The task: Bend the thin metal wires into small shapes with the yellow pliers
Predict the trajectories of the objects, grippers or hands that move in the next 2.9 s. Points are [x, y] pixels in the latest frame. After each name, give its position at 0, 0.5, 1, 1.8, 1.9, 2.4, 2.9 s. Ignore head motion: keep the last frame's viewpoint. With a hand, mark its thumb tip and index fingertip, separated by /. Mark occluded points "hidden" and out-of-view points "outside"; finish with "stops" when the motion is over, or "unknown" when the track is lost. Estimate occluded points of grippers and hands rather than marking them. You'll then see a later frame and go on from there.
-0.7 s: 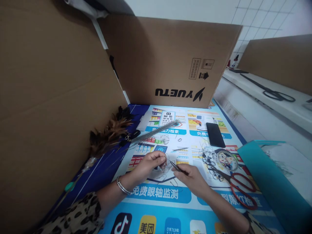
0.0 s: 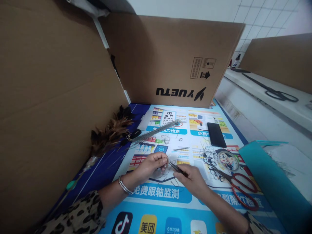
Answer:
yellow-handled pliers: [178, 169] [181, 165] [179, 168] [178, 169] [177, 168] [180, 166] [184, 166]
thin metal wire piece: [168, 161] [169, 156] [169, 161] [169, 163] [169, 164] [168, 159] [177, 152]
left hand: [168, 159]/[167, 163] [166, 159]/[168, 157] [165, 162]/[169, 161] [166, 165]/[170, 165] [166, 165]/[171, 165] [166, 161]/[166, 161] [173, 154]/[177, 153]
right hand: [176, 173]/[181, 178] [178, 168]/[177, 171] [178, 171]/[177, 169] [177, 173]/[177, 169] [177, 173]/[177, 170] [179, 169]/[181, 176] [185, 175]/[188, 167]

